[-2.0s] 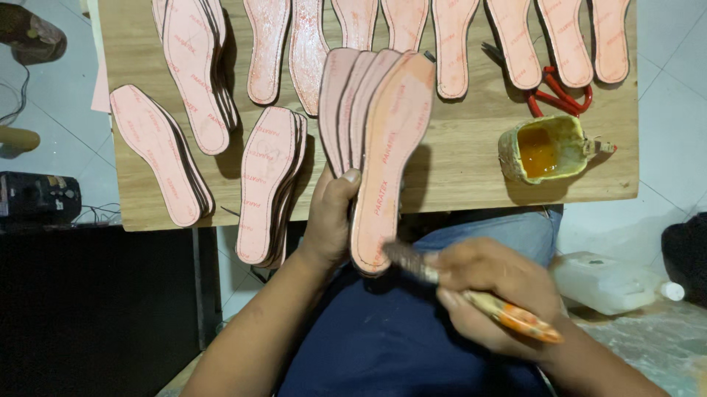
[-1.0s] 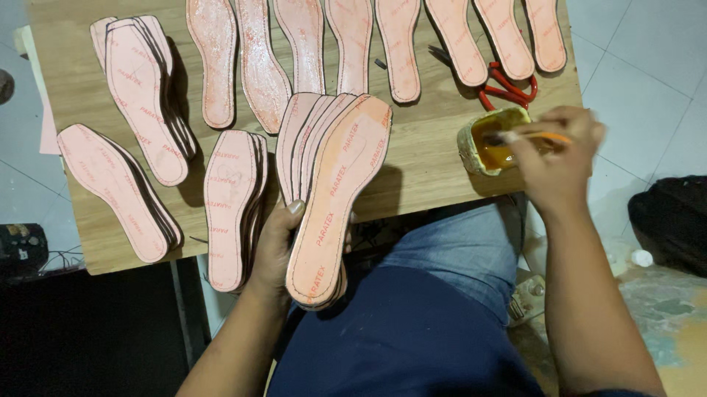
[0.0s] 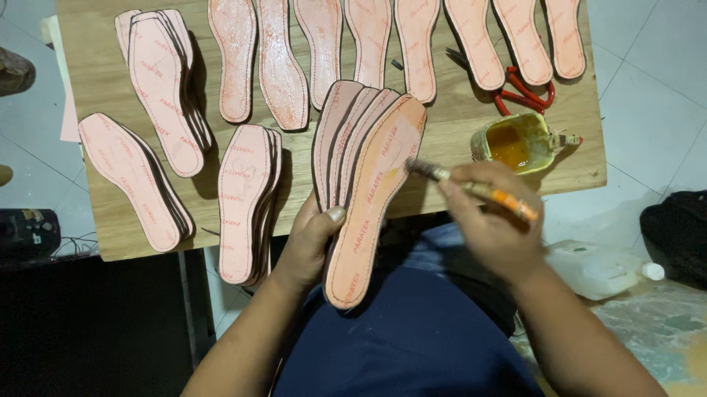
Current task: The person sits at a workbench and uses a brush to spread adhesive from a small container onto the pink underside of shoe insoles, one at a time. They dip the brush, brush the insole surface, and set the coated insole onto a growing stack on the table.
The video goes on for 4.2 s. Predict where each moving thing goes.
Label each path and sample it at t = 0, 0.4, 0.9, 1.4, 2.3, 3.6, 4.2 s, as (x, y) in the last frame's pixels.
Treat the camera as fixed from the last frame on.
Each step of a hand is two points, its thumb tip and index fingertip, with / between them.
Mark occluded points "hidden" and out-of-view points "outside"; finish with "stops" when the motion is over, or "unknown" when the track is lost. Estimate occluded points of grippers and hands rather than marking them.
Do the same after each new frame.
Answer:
glue brush with orange handle: (473, 187) (481, 180) (485, 165) (433, 234) (421, 263) (457, 177) (430, 216)
pink insole: (372, 198) (368, 208) (368, 215) (371, 200) (370, 170) (338, 198) (329, 190)
bunch of pink insoles: (338, 165) (338, 174) (343, 180) (341, 168) (332, 145) (310, 169) (290, 192)
left hand: (337, 210)/(362, 189) (330, 217)/(358, 194) (332, 219)/(361, 198) (331, 208)/(357, 192) (334, 176)/(363, 180) (296, 209)/(347, 209) (303, 226)/(334, 184)
right hand: (447, 187)/(458, 177) (454, 180)/(464, 170) (455, 163)/(465, 152) (409, 246)/(416, 229) (397, 273)/(398, 251) (438, 184)/(443, 166) (418, 222)/(400, 202)

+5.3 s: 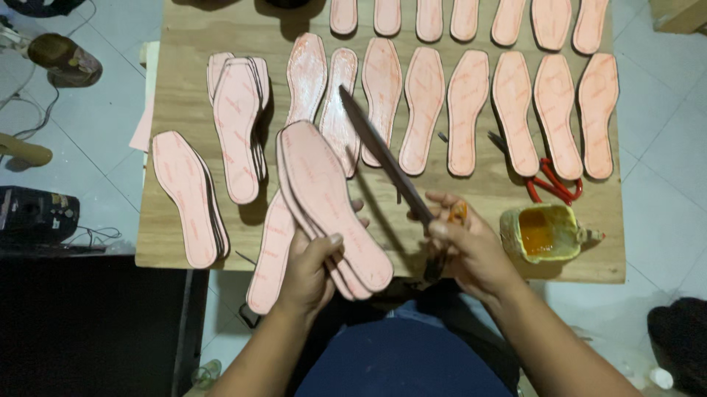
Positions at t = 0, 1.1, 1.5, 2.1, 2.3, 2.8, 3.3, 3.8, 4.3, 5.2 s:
glue brush with orange handle: (446, 240) outside (411, 33) (413, 42) (405, 24) (533, 217) (592, 250) (607, 265) (507, 226) (505, 202)
pink insole: (387, 160) outside outside outside outside outside hidden hidden hidden hidden
pink insole: hidden (273, 264) (273, 266) (284, 259) (283, 259) (356, 254) (420, 263) (401, 256) (402, 235) (408, 228)
bunch of pink insoles: (320, 213) (264, 271) (264, 274) (274, 267) (276, 264) (344, 249) (415, 259) (399, 255) (401, 228) (405, 220)
left hand: (334, 241)/(338, 201) (271, 294)/(278, 256) (271, 295)/(278, 256) (284, 292)/(290, 254) (288, 285)/(299, 253) (355, 272)/(357, 243) (400, 299)/(407, 249) (376, 291)/(382, 270) (373, 283)/(360, 238) (375, 272)/(367, 233)
right hand: (436, 227)/(432, 199) outside (361, 26)/outside (384, 38)/outside (397, 25)/(396, 4) (526, 187)/(513, 182) (584, 252)/(597, 245) (602, 264)/(601, 255) (506, 226)/(506, 214) (489, 198)/(498, 195)

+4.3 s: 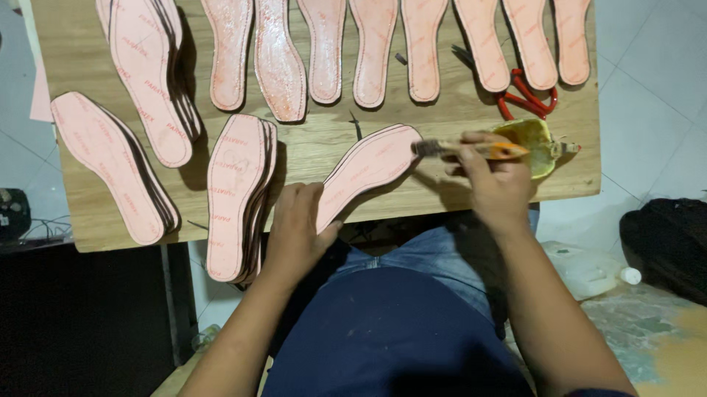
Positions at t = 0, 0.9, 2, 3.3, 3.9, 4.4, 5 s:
glue brush with orange handle: (470, 149) (466, 122) (551, 146) (462, 110) (410, 135) (356, 158) (351, 189)
pink insole: (362, 174) (368, 166) (404, 145) (391, 149) (393, 151) (404, 142) (395, 146)
bunch of pink insoles: (360, 168) (361, 156) (403, 135) (382, 138) (381, 129) (381, 125) (371, 131)
left hand: (339, 228)/(318, 184) (341, 218)/(325, 177) (365, 193)/(351, 148) (351, 200)/(328, 165) (346, 199)/(316, 149) (345, 199)/(306, 147) (336, 197)/(305, 144)
right hand: (469, 149)/(469, 137) (449, 121)/(458, 116) (529, 144)/(548, 138) (448, 112)/(461, 102) (398, 139)/(405, 134) (344, 165)/(351, 156) (347, 200)/(340, 182)

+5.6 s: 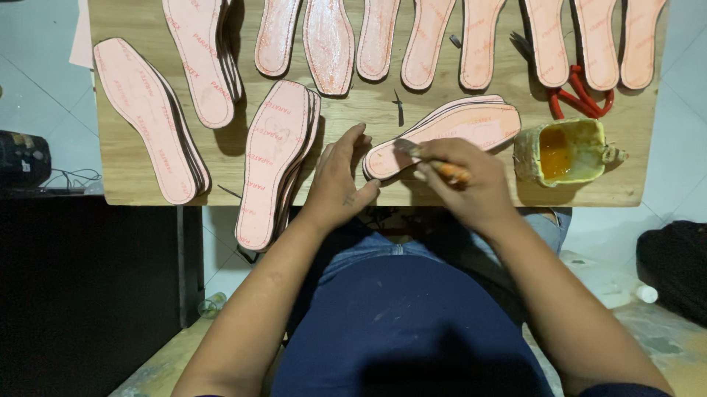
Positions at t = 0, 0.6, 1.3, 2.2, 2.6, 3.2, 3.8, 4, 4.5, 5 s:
glue brush with orange handle: (432, 161) (591, 161) (505, 126) (460, 157) (436, 186) (415, 204) (463, 135) (430, 156) (473, 155) (521, 112)
pink insole: (442, 137) (432, 134) (416, 139) (422, 137) (424, 135) (424, 133) (418, 142) (416, 144) (416, 145) (405, 152)
bunch of pink insoles: (442, 117) (472, 146) (510, 111) stops
left hand: (374, 184)/(361, 124) (370, 187)/(356, 143) (372, 209)/(355, 169) (378, 210)/(360, 172) (381, 204)/(361, 168) (379, 206)/(361, 170) (377, 214)/(356, 180) (372, 216)/(353, 182) (373, 219)/(353, 182) (356, 223)/(340, 188)
right hand: (421, 170)/(424, 155) (580, 160)/(600, 152) (492, 128)/(505, 120) (455, 155)/(464, 153) (434, 190)/(438, 180) (408, 211)/(413, 197) (451, 142)/(460, 131) (419, 162)/(427, 159) (462, 155)/(472, 152) (503, 112)/(514, 106)

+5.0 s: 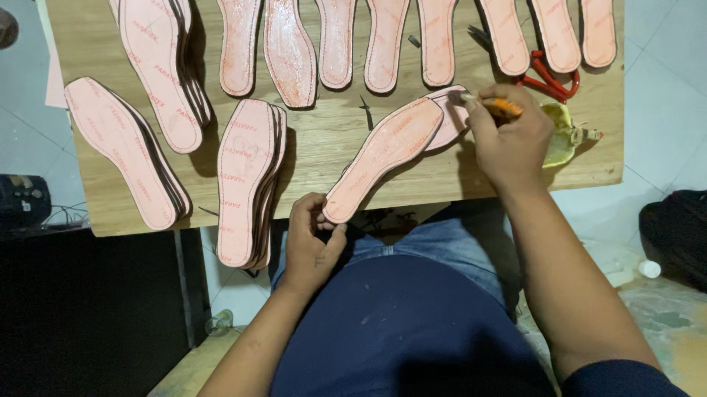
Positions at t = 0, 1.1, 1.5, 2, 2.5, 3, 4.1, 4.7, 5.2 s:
glue brush with orange handle: (486, 104) (471, 193) (528, 195) (450, 181) (482, 174) (486, 187) (485, 189) (481, 176) (454, 70)
pink insole: (382, 154) (379, 155) (374, 44) (435, 53) (463, 60) (464, 75) (457, 82) (438, 65) outside
left hand: (343, 228)/(323, 196) (316, 206)/(319, 186) (328, 139)/(322, 113) (401, 175)/(394, 137) (328, 22)/(318, 13) outside outside outside outside
right hand: (469, 105)/(479, 99) (470, 202)/(472, 187) (534, 177)/(521, 172) (418, 185)/(418, 165) (454, 176)/(453, 157) (463, 189)/(461, 166) (458, 193)/(455, 173) (453, 174)/(446, 156) (431, 40)/(422, 28)

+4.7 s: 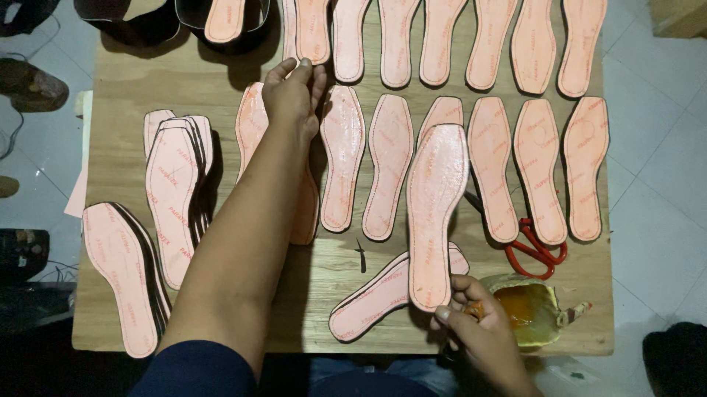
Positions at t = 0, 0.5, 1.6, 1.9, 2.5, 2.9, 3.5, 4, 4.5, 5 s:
glue brush with orange handle: (471, 315) (448, 222) (391, 101) (410, 138) (551, 306) (605, 331) (430, 290) (470, 263) (465, 296) (538, 300)
pink insole: (313, 22) (303, 11) (303, 11) (303, 11) hidden hidden hidden hidden hidden hidden
pink insole: (434, 215) (401, 116) outside (367, 11) hidden hidden hidden hidden hidden hidden
pink insole: (389, 293) (389, 293) (389, 293) (389, 293) (406, 294) (399, 296) (380, 300) (381, 301) (382, 302) (402, 294)
left hand: (306, 48)/(295, 50) (315, 124)/(315, 117) (290, 337)/(311, 324) (313, 360)/(307, 324) (360, 330)/(335, 281) (354, 327)/(330, 287) (333, 325)/(329, 305) (334, 326)/(331, 308) (331, 327)/(329, 310) (340, 318)/(344, 295)
right hand: (443, 309)/(439, 285) (430, 196)/(423, 179) (381, 59)/(384, 61) (437, 80)/(418, 91) (542, 306)/(555, 297) (589, 336)/(602, 332) (422, 296)/(425, 284) (465, 261)/(471, 256) (455, 295)/(462, 288) (535, 298)/(545, 291)

